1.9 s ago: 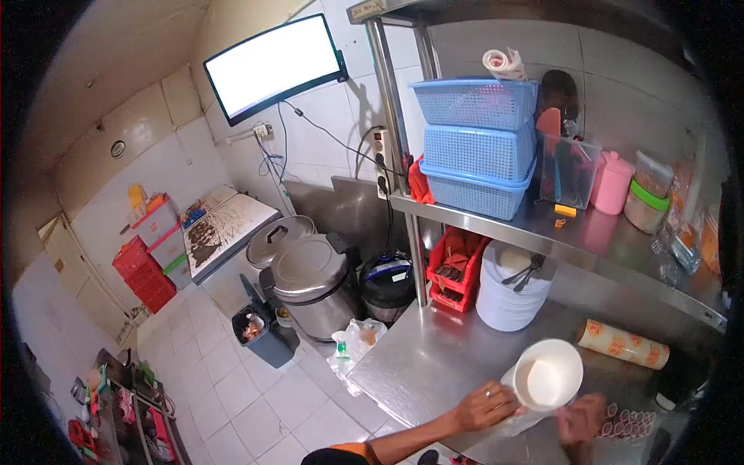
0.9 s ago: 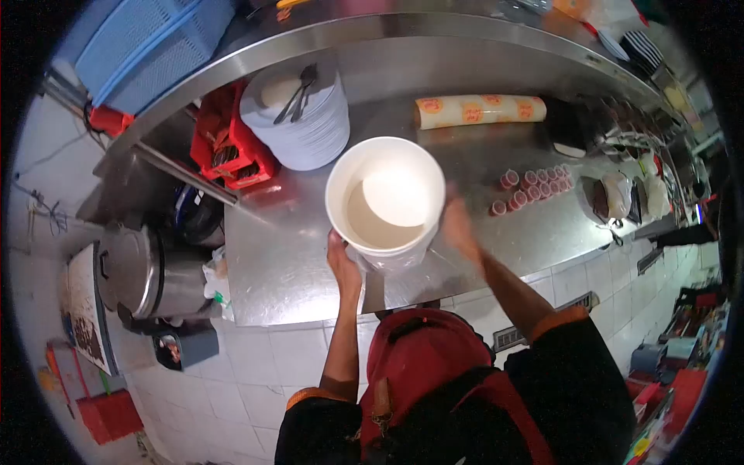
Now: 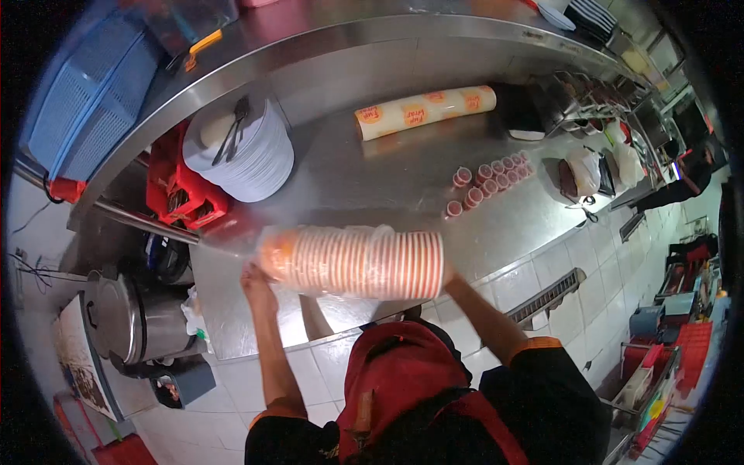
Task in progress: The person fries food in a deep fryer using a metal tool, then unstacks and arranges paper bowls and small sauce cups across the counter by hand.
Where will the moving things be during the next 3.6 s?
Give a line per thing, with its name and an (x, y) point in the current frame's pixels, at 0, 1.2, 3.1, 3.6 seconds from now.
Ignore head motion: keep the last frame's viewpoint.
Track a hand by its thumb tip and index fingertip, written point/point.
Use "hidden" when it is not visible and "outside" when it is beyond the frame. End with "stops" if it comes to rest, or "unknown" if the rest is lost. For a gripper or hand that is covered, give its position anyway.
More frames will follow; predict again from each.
tall stack of orange paper bowls: (355, 263) (286, 228) (286, 228) (367, 262)
left hand: (255, 261)/(259, 254) (278, 300)/(210, 248) (241, 275)/(260, 270) (308, 248)/(318, 253)
right hand: (413, 270)/(408, 253) (585, 279)/(569, 225) (405, 156)/(390, 150) (416, 307)/(445, 226)

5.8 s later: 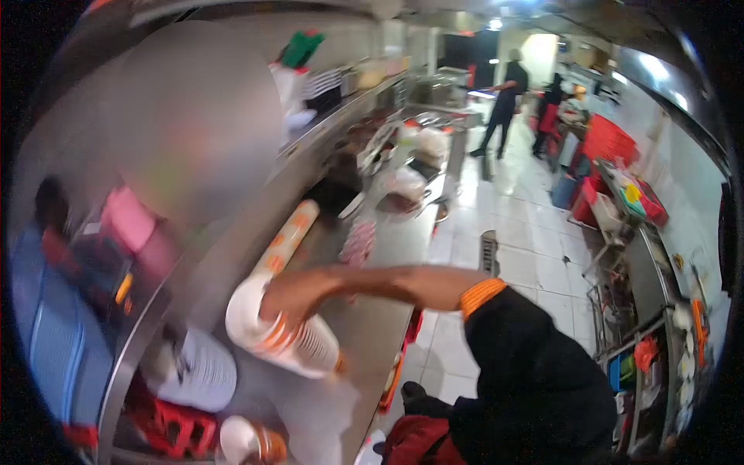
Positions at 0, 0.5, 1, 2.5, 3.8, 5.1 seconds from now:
tall stack of orange paper bowls: hidden (254, 352) (254, 352) (290, 348) (301, 345) (301, 345)
orange paper bowl: hidden (227, 455) (211, 449) (216, 458) stops

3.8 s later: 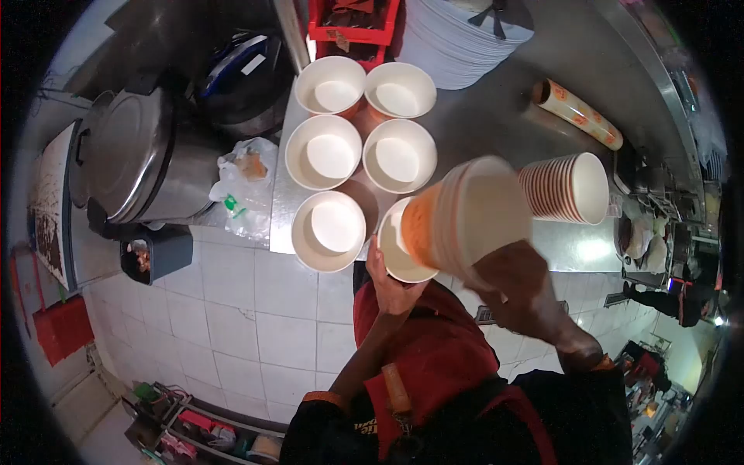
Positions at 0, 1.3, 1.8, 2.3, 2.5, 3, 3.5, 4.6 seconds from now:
tall stack of orange paper bowls: (564, 188) (564, 188) (564, 188) (564, 188) (564, 188) (564, 188) (564, 188) (581, 167)
orange paper bowl: (401, 244) (412, 233) stops
orange paper bowl: hidden (506, 106) (506, 115) (503, 112) (504, 113) (485, 106) stops
orange paper bowl: hidden hidden hidden hidden hidden hidden (647, 211) (534, 133)
left hand: (427, 270)/(379, 243) (447, 126)/(464, 109) (494, 121)/(485, 118) (489, 135)/(489, 126) (477, 146)/(499, 125) (480, 145)/(483, 129) (574, 170)/(564, 135) (582, 194)/(566, 156)
right hand: (475, 283)/(470, 267) (473, 200)/(482, 188) (479, 212)/(485, 203) (493, 259)/(499, 249) (490, 270)/(497, 262) (458, 283)/(461, 264) (626, 260)/(635, 254) (598, 198)/(598, 185)

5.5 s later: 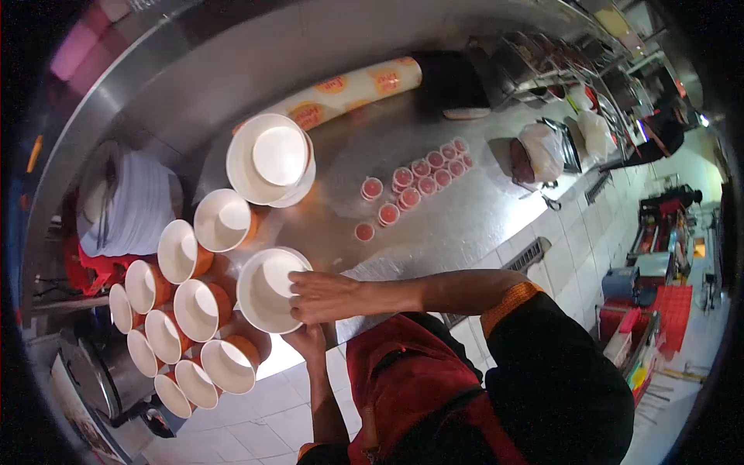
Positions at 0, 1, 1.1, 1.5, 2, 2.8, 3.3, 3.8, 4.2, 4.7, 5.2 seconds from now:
small red sauce cup: (364, 232) (364, 232) (364, 232) (364, 232) (363, 232) (465, 185) (469, 184) (469, 184) (469, 184) (469, 184) hidden
small red sauce cup: (388, 214) (388, 214) (388, 214) (388, 214) (386, 215) (479, 175) (485, 177) (485, 177) (485, 177) (485, 177) hidden
small red sauce cup: (371, 188) (371, 188) (371, 188) (371, 188) (371, 188) (371, 188) (372, 188) (438, 233) (464, 203) (461, 197) hidden
left hand: (314, 309)/(283, 300) (448, 188)/(430, 150) (453, 186)/(433, 147) (455, 187)/(440, 134) (382, 238)/(362, 214) (471, 194)/(471, 180) (387, 197)/(367, 168) (440, 240)/(436, 212) (464, 211)/(462, 182) (470, 222)/(446, 210) (586, 225)/(587, 218)
right hand: (319, 314)/(310, 308) (447, 160)/(440, 142) (451, 158)/(444, 138) (456, 154)/(452, 131) (393, 229)/(380, 212) (488, 187)/(482, 169) (481, 209)/(476, 196) (497, 193)/(498, 181) (504, 202)/(505, 193) (509, 219)/(514, 205) (619, 199)/(617, 192)

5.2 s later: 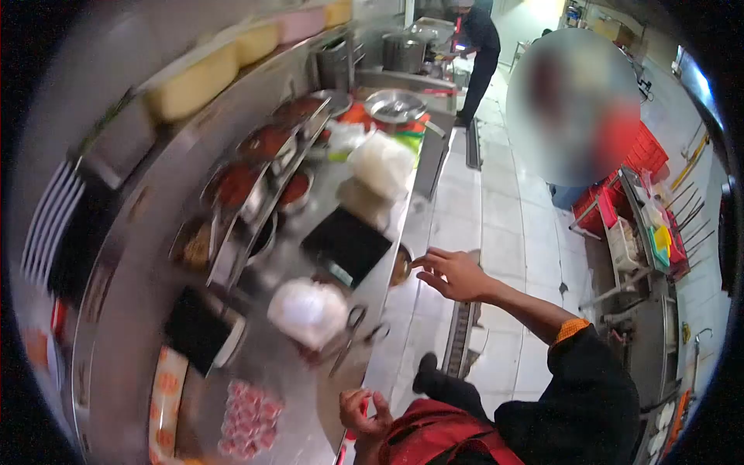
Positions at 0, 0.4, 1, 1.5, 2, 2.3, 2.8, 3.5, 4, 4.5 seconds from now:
perforated metal skimmer: (393, 112) (428, 85) (409, 93) (423, 75) (475, 66) (486, 73) (474, 67) (386, 60) (385, 65) (394, 69)
wire fry basket with red handle: (401, 93) (401, 93) (394, 94) (396, 81) (394, 57) (386, 71) (384, 79) stops
left hand: (377, 393)/(367, 391) (458, 195)/(450, 195) (426, 122)/(424, 128) (449, 99)/(455, 101) (492, 97)/(497, 102) (499, 104)/(504, 109) (476, 88)/(475, 92) (481, 100)/(483, 102) (489, 119)/(489, 121) (490, 128)/(488, 133)
right hand: (423, 276)/(416, 266) (440, 110)/(431, 106) (430, 90)/(430, 96) (441, 76)/(441, 77) (445, 48)/(450, 49) (435, 55)/(436, 54) (487, 87)/(484, 92) (396, 64)/(390, 61) (391, 67)/(388, 68) (398, 73)/(396, 74)

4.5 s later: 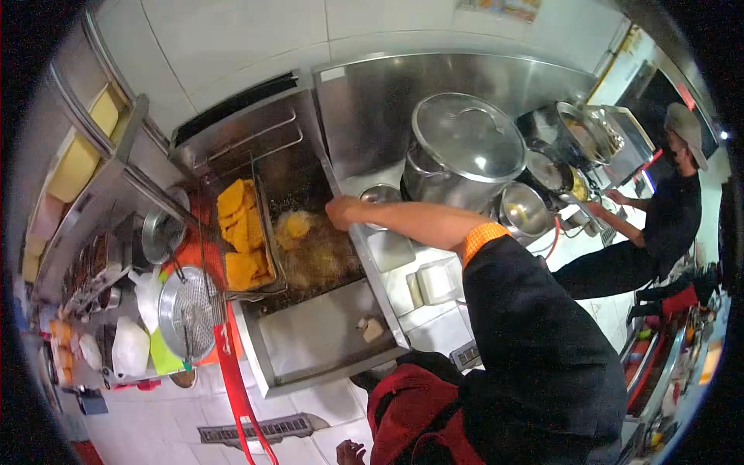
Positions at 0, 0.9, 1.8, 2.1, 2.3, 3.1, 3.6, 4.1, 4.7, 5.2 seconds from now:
perforated metal skimmer: (308, 221) (332, 319) (339, 329) (338, 329) (338, 329) (333, 313) (317, 228) (324, 239) (327, 253) (324, 260)
golden breaded cutlet: hidden hidden hidden hidden hidden (320, 272) (320, 272) (320, 272) (309, 278) (302, 277)
left hand: (349, 444)/(346, 439) (330, 316)/(338, 322) (333, 323)/(343, 324) (335, 323)/(344, 323) (336, 322)/(345, 322) (398, 336)/(393, 339) (363, 433)/(359, 435) outside outside outside
right hand: (342, 222)/(344, 218) (472, 277)/(466, 265) (470, 282)/(469, 272) (472, 281)/(469, 272) (470, 282)/(469, 272) (365, 328)/(371, 334) (346, 230)/(341, 221) (329, 219)/(340, 218) (327, 235)/(332, 240) (342, 259)/(353, 258)

